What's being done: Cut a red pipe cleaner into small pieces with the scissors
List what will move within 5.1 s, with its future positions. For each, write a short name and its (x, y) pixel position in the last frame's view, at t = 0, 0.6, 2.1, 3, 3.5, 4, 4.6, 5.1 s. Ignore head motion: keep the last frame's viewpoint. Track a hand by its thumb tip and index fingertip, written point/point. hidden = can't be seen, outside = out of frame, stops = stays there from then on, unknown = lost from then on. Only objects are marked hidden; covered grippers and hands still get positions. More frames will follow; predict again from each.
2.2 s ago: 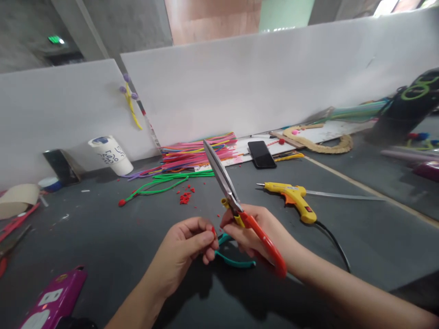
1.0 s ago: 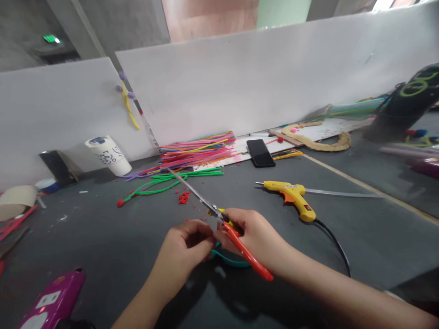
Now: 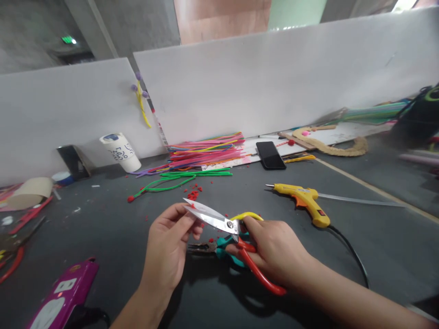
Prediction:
scissors with red and yellow handles: (234, 231) (234, 231) (241, 206) (243, 195) (243, 197) (241, 199) (231, 207) (227, 216)
small red pipe cleaner piece: (193, 207) (192, 206) (232, 236) hidden hidden hidden hidden hidden
small red pipe cleaner piece: hidden hidden hidden hidden hidden (197, 219) (223, 226) (224, 230)
left hand: (197, 211)/(197, 212) (198, 213)/(197, 213) (228, 242)/(224, 252) (190, 201)/(189, 206) (193, 214)/(195, 217) (197, 217)/(199, 221) (223, 225)/(219, 222) (228, 231)/(223, 234)
right hand: (232, 245)/(247, 239) (230, 243)/(247, 241) (233, 235)/(237, 235) (233, 211)/(248, 218) (231, 213)/(244, 218) (230, 215)/(242, 219) (229, 228)/(230, 230) (230, 234)/(236, 236)

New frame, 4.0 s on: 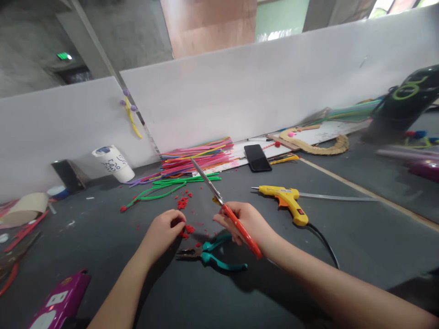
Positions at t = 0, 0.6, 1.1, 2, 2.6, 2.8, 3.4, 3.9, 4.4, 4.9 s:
scissors with red and yellow handles: (222, 204) (213, 213) (209, 221) (216, 235) (213, 236) (214, 236) (213, 236) (212, 236) (211, 235) (221, 210)
small red pipe cleaner piece: (185, 226) (205, 231) (207, 235) (178, 216) (174, 218) (171, 218) (169, 215) (169, 215) (166, 214) (207, 237)
left hand: (184, 224)/(187, 227) (205, 230)/(203, 227) (209, 236)/(206, 238) (179, 222)/(176, 218) (175, 223)/(175, 224) (168, 219)/(167, 220) (168, 218)/(170, 222) (168, 219)/(171, 220) (168, 217)/(169, 218) (207, 238)/(205, 244)
right hand: (212, 220)/(223, 223) (211, 232)/(212, 234) (212, 238)/(218, 239) (206, 255)/(223, 243) (204, 255)/(222, 241) (206, 256)/(224, 243) (207, 248)/(223, 241) (205, 248)/(224, 244) (207, 245)/(225, 245) (208, 234)/(211, 235)

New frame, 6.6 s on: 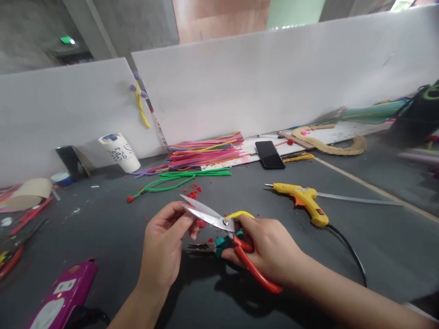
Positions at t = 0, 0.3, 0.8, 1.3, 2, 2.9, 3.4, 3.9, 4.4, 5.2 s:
scissors with red and yellow handles: (230, 228) (233, 231) (234, 231) (233, 231) (238, 210) (231, 212) (231, 224) (231, 229) stops
small red pipe cleaner piece: (191, 208) (192, 209) (191, 206) (190, 208) (225, 239) (226, 237) (196, 211) (189, 206) stops
left hand: (195, 212)/(195, 213) (194, 213)/(193, 209) (194, 214)/(194, 211) (195, 213)/(194, 210) (230, 245)/(228, 245) (229, 240)/(228, 244) (197, 212)/(195, 214) (190, 210)/(190, 214) (189, 210)/(189, 211) (188, 209)/(188, 208)
right hand: (223, 253)/(238, 238) (229, 248)/(242, 238) (229, 247)/(242, 240) (230, 244)/(247, 243) (231, 239)/(231, 237) (230, 234)/(236, 237) (222, 249)/(241, 238) (227, 245)/(241, 237) (226, 242)/(240, 238) (226, 241)/(243, 241)

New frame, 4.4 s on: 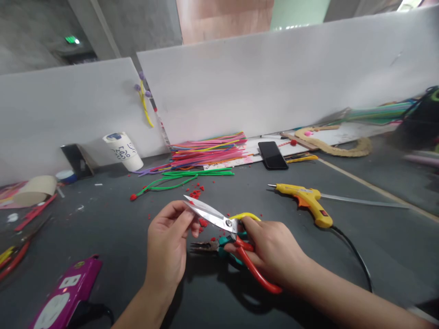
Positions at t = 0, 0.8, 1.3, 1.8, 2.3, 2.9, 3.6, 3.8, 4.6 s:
scissors with red and yellow handles: (233, 229) (232, 229) (248, 207) (239, 211) (235, 214) (235, 228) stops
small red pipe cleaner piece: (191, 205) (190, 203) (224, 225) (232, 238) (233, 240) (197, 205) (195, 205) stops
left hand: (194, 208)/(194, 210) (192, 207)/(193, 207) (227, 227)/(225, 231) (233, 238)/(233, 238) (233, 243)/(235, 243) (201, 211)/(201, 210) stops
right hand: (229, 242)/(243, 237) (230, 240)/(247, 241) (237, 226)/(238, 229) (238, 237)/(242, 238) (241, 242)/(241, 240) (230, 249)/(244, 237) (234, 245)/(248, 237) (233, 244)/(248, 237) (236, 240)/(251, 240)

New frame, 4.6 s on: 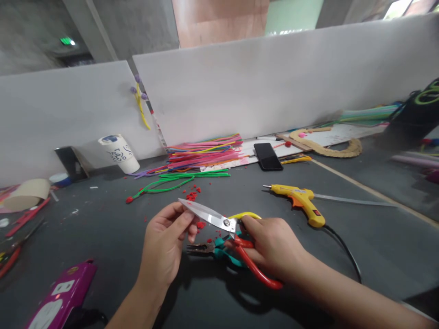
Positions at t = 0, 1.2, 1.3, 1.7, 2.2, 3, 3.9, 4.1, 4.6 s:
scissors with red and yellow handles: (231, 229) (229, 213) (231, 212) (236, 202) (236, 203) (244, 196) (250, 192) (249, 193) (246, 198)
small red pipe cleaner piece: (189, 207) (225, 237) (225, 237) (228, 232) (226, 231) (218, 227) hidden hidden hidden
small red pipe cleaner piece: hidden hidden hidden hidden hidden hidden hidden (191, 221) (199, 212)
left hand: (195, 211)/(194, 211) (228, 242)/(225, 244) (225, 234)/(225, 238) (226, 238)/(213, 254) (230, 238)/(217, 258) (216, 226)/(213, 233) (189, 218)/(191, 223) (191, 219)/(195, 224) (200, 211)/(199, 215)
right hand: (231, 241)/(247, 241) (235, 239)/(235, 238) (233, 238)/(233, 238) (228, 225)/(231, 229) (227, 224)/(233, 229) (232, 213)/(242, 224) (240, 211)/(247, 218) (240, 212)/(247, 219) (235, 216)/(241, 220)

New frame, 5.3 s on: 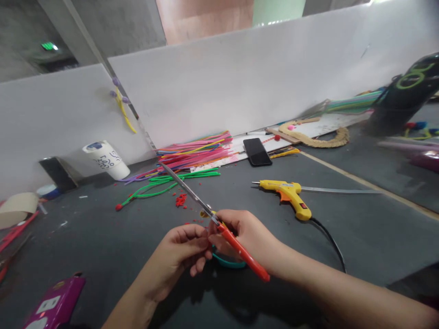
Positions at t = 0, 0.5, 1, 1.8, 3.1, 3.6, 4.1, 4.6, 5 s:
scissors with red and yellow handles: (217, 221) (216, 220) (216, 218) (219, 232) (217, 233) (217, 233) (216, 233) (220, 227) (224, 213)
small red pipe cleaner piece: (209, 241) (212, 246) (212, 242) (173, 216) (169, 215) (168, 216) (167, 215) (182, 220) (209, 242)
left hand: (210, 239)/(209, 247) (216, 248)/(213, 242) (212, 245)/(212, 244) (176, 219)/(174, 219) (173, 219)/(171, 220) (173, 220)/(171, 221) (173, 219)/(170, 220) (184, 223)/(182, 223) (212, 247)/(212, 250)
right hand: (217, 243)/(218, 243) (221, 246)/(221, 242) (218, 242)/(220, 241) (216, 248)/(228, 236) (212, 249)/(228, 239) (210, 248)/(230, 241) (209, 248)/(230, 241) (217, 241)/(231, 246) (213, 239)/(215, 241)

